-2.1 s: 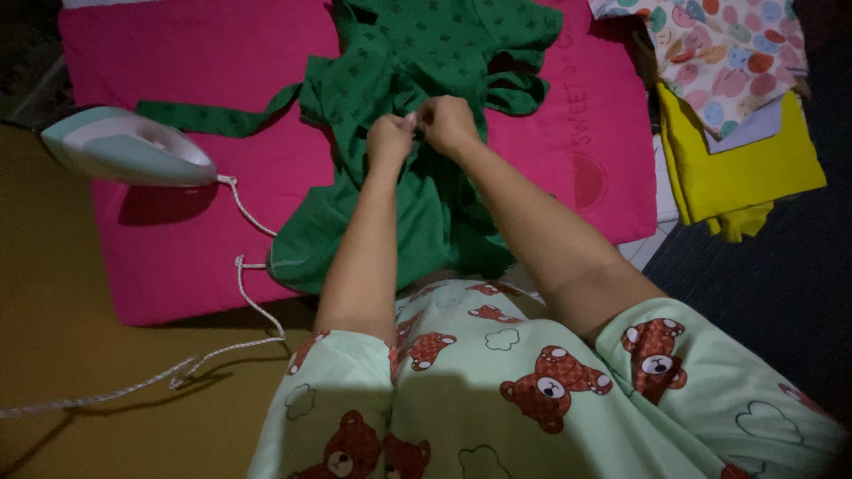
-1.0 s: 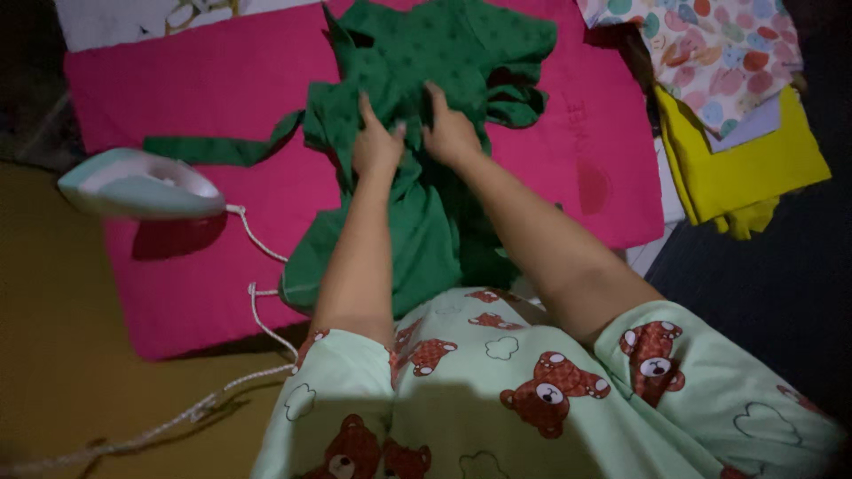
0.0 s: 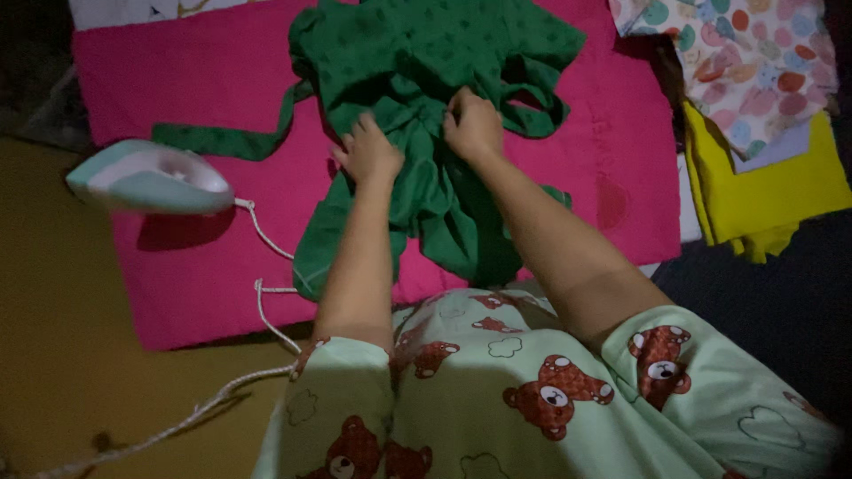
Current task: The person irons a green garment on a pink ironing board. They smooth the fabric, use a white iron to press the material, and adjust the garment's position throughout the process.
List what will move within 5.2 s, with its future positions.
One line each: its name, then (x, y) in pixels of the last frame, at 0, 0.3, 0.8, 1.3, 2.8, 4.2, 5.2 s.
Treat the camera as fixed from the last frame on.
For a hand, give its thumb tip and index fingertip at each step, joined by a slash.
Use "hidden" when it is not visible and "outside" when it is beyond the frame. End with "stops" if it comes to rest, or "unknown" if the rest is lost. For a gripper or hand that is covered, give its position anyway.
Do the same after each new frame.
green patterned garment with sash ties: (426, 122) (421, 116) (412, 117) (418, 115) (418, 114) (423, 110) (435, 107)
left hand: (391, 149)/(367, 114) (401, 150)/(391, 126) (380, 150)/(373, 145) (406, 150)/(403, 152) (417, 132)/(418, 138) (420, 138)/(416, 128) (415, 127)/(403, 118)
right hand: (447, 117)/(456, 103) (428, 137)/(439, 128) (437, 157)/(438, 152) (446, 152)/(451, 148) (434, 130)/(439, 132) (434, 137)/(437, 131) (462, 152)/(466, 133)

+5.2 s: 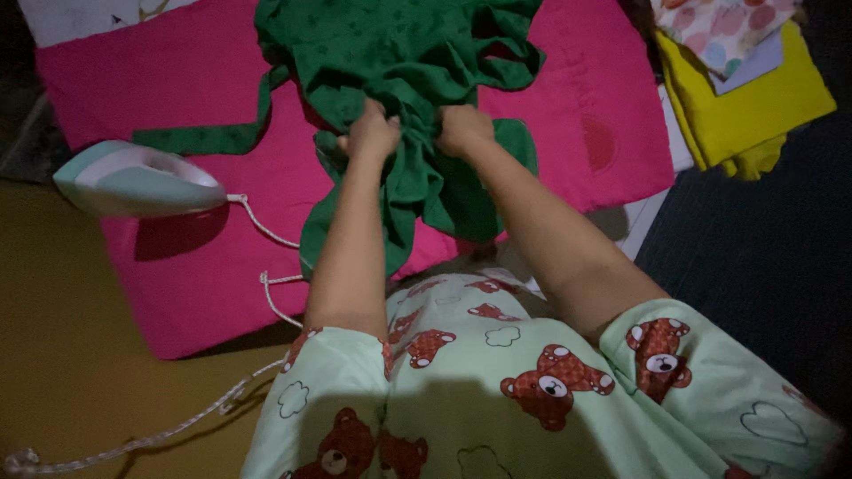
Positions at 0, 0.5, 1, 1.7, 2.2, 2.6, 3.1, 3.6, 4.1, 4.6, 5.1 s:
green patterned garment with sash ties: (410, 96) (387, 100) (392, 109) stops
left hand: (391, 119)/(378, 110) (367, 156)/(344, 137) (387, 190)/(382, 170) (411, 169)/(393, 159) (425, 159)/(412, 163) (416, 155)/(410, 158) (411, 156)/(412, 153) (413, 150)/(413, 158) (414, 151)/(410, 168) (413, 146)/(412, 158) (409, 141)/(411, 156)
right hand: (443, 140)/(445, 120) (424, 165)/(434, 148) (425, 192)/(434, 178) (445, 153)/(441, 141) (435, 154)/(439, 138) (427, 147)/(436, 146) (426, 145)/(430, 147) (423, 150)/(429, 152) (418, 159)/(426, 150) (428, 148)/(428, 146) (427, 148)/(426, 144)

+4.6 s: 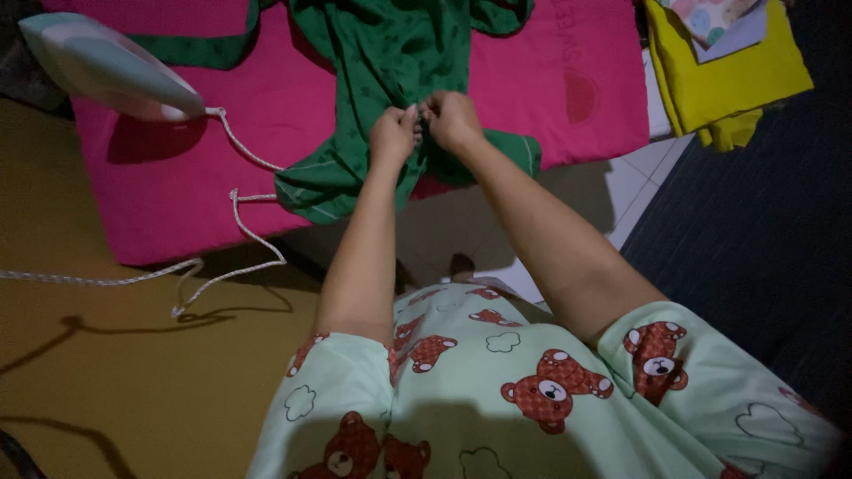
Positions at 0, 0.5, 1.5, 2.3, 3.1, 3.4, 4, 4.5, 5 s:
left hand: (415, 108)/(413, 122) (412, 103)/(412, 119) (394, 152)/(386, 139) (408, 148)/(398, 145) (422, 142)/(409, 143) (427, 122)/(410, 125) (418, 130)/(411, 129) (413, 129)/(413, 132) (415, 131)/(405, 140)
right hand: (431, 113)/(431, 110) (430, 113)/(429, 108) (437, 161)/(437, 135) (427, 152)/(430, 136) (440, 145)/(447, 129) (437, 141)/(443, 130) (434, 131)/(437, 130) (426, 130)/(427, 134) (421, 142)/(422, 133)

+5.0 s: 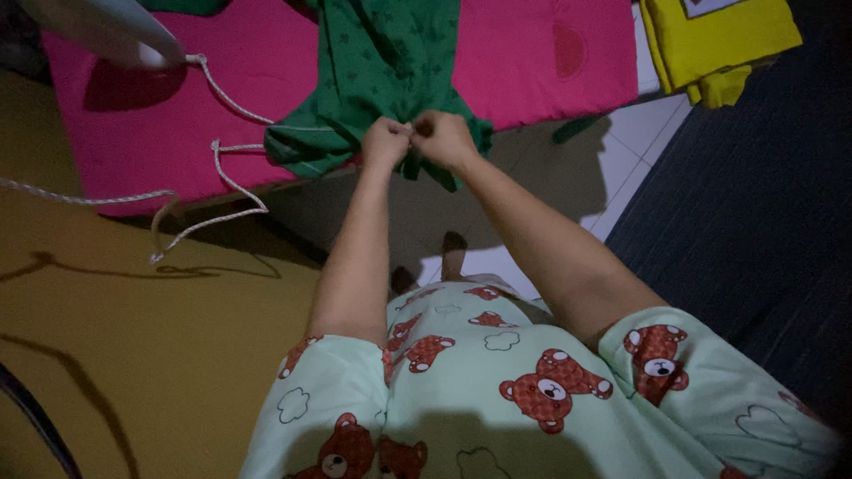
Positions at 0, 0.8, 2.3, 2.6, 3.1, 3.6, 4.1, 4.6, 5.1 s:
green patterned garment with sash ties: (389, 61) (390, 54) (394, 66) (406, 90) (411, 92) (416, 100) (440, 170) (437, 174) (446, 180)
left hand: (411, 122)/(400, 131) (406, 119)/(398, 126) (368, 141)/(348, 113) (407, 180)/(384, 170) (413, 172)/(389, 150) (391, 116)/(381, 98) (392, 86)/(388, 47) (415, 68)/(395, 30) (415, 103)/(387, 75)
right hand: (416, 135)/(418, 126) (427, 130)/(420, 123) (448, 163)/(437, 109) (440, 180)/(449, 166) (450, 171)/(453, 155) (434, 120)/(434, 97) (451, 98)/(445, 52) (432, 83)/(456, 24) (468, 55)/(477, 25)

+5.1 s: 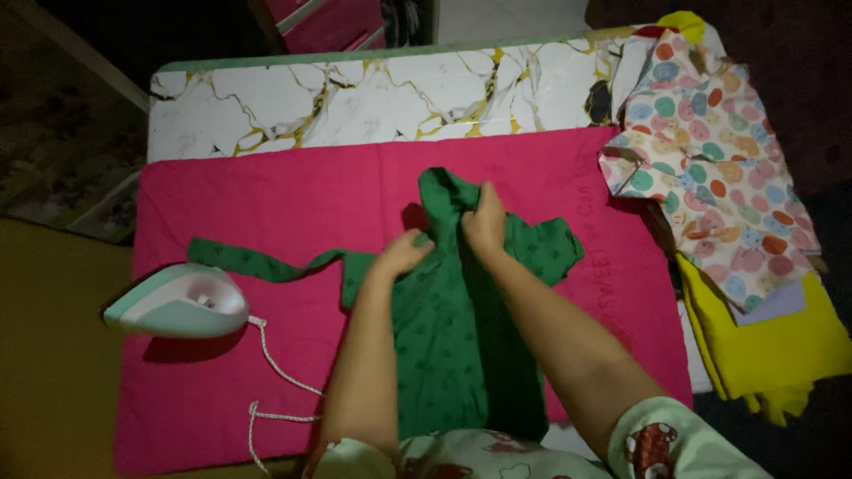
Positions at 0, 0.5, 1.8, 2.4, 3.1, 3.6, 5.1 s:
green patterned garment with sash ties: (459, 306) (446, 318) (430, 296) (428, 246) (431, 236) (442, 236) (430, 254)
left hand: (434, 244)/(413, 225) (362, 288)/(349, 268) (307, 229)/(284, 204) (364, 257)/(352, 233) (373, 265)/(385, 252) (413, 265)/(405, 238) (398, 248)/(388, 241)
right hand: (474, 210)/(480, 191) (456, 217)/(464, 187) (374, 240)/(361, 189) (413, 257)/(409, 230) (421, 253)/(425, 230) (397, 230)/(422, 219) (429, 238)/(440, 233)

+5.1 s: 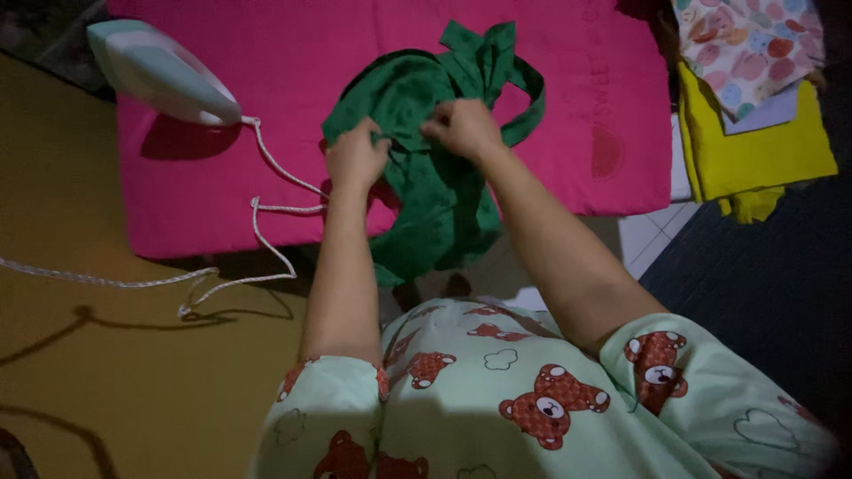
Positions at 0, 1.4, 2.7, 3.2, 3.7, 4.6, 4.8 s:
green patterned garment with sash ties: (426, 149) (419, 153) (412, 151) (410, 156) (408, 157) (420, 162) (419, 157)
left hand: (387, 143)/(374, 133) (407, 104)/(417, 64) (406, 139)/(401, 108) (427, 142)/(419, 99) (374, 104)/(377, 99) (368, 116)/(362, 100) (335, 42)/outside
right hand: (424, 130)/(437, 122) (448, 102)/(445, 84) (424, 101)/(426, 103) (474, 48)/(464, 49) (462, 48)/(465, 37) outside (500, 40)/outside

